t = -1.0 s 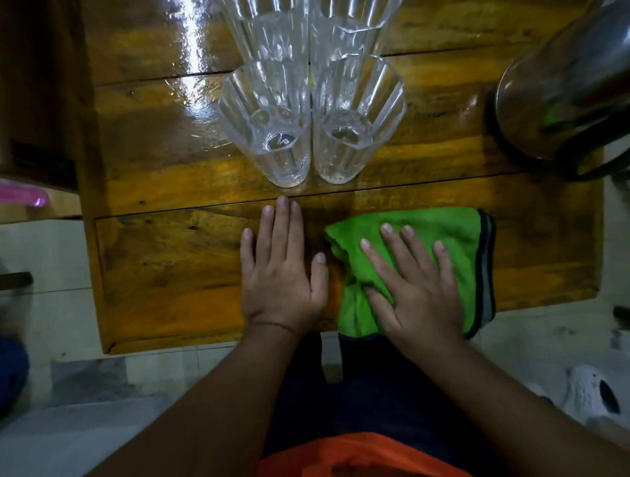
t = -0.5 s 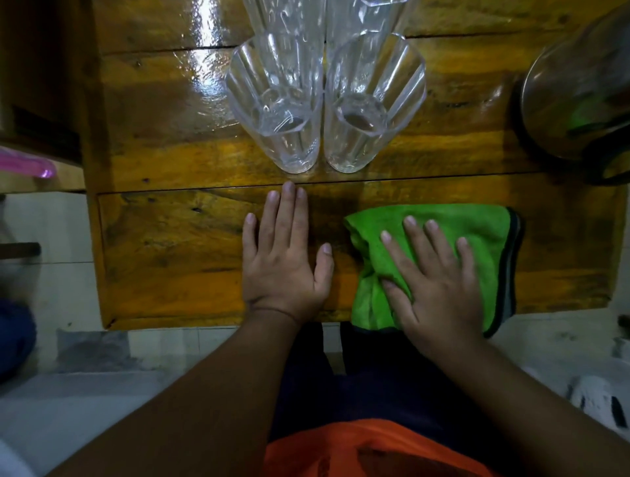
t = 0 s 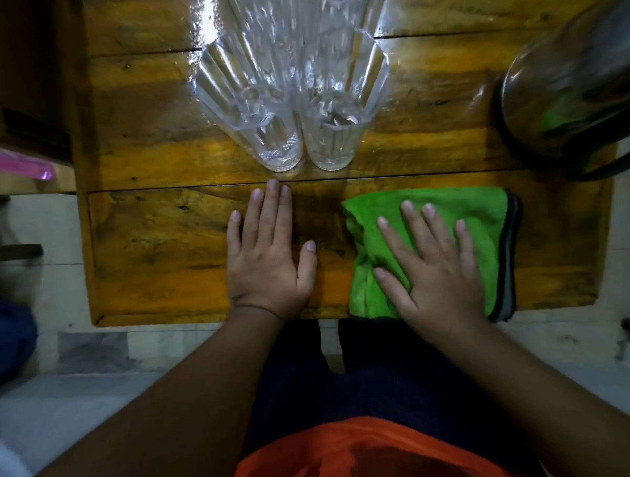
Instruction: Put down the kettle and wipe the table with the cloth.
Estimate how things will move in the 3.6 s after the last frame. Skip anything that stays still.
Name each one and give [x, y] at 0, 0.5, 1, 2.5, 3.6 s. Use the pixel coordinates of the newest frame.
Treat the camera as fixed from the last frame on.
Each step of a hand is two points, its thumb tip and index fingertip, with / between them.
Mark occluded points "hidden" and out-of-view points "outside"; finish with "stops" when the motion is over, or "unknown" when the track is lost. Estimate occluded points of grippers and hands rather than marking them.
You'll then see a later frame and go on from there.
green cloth with dark trim: [431, 254] [449, 251] [463, 249] [437, 254] [451, 247]
left hand: [305, 239]/[276, 189] [358, 234]/[328, 184] [357, 233]/[328, 184] [329, 244]/[290, 198] [320, 247]/[288, 201]
right hand: [381, 270]/[386, 221] [401, 262]/[405, 213] [414, 260]/[417, 210] [384, 268]/[391, 216] [407, 250]/[411, 201]

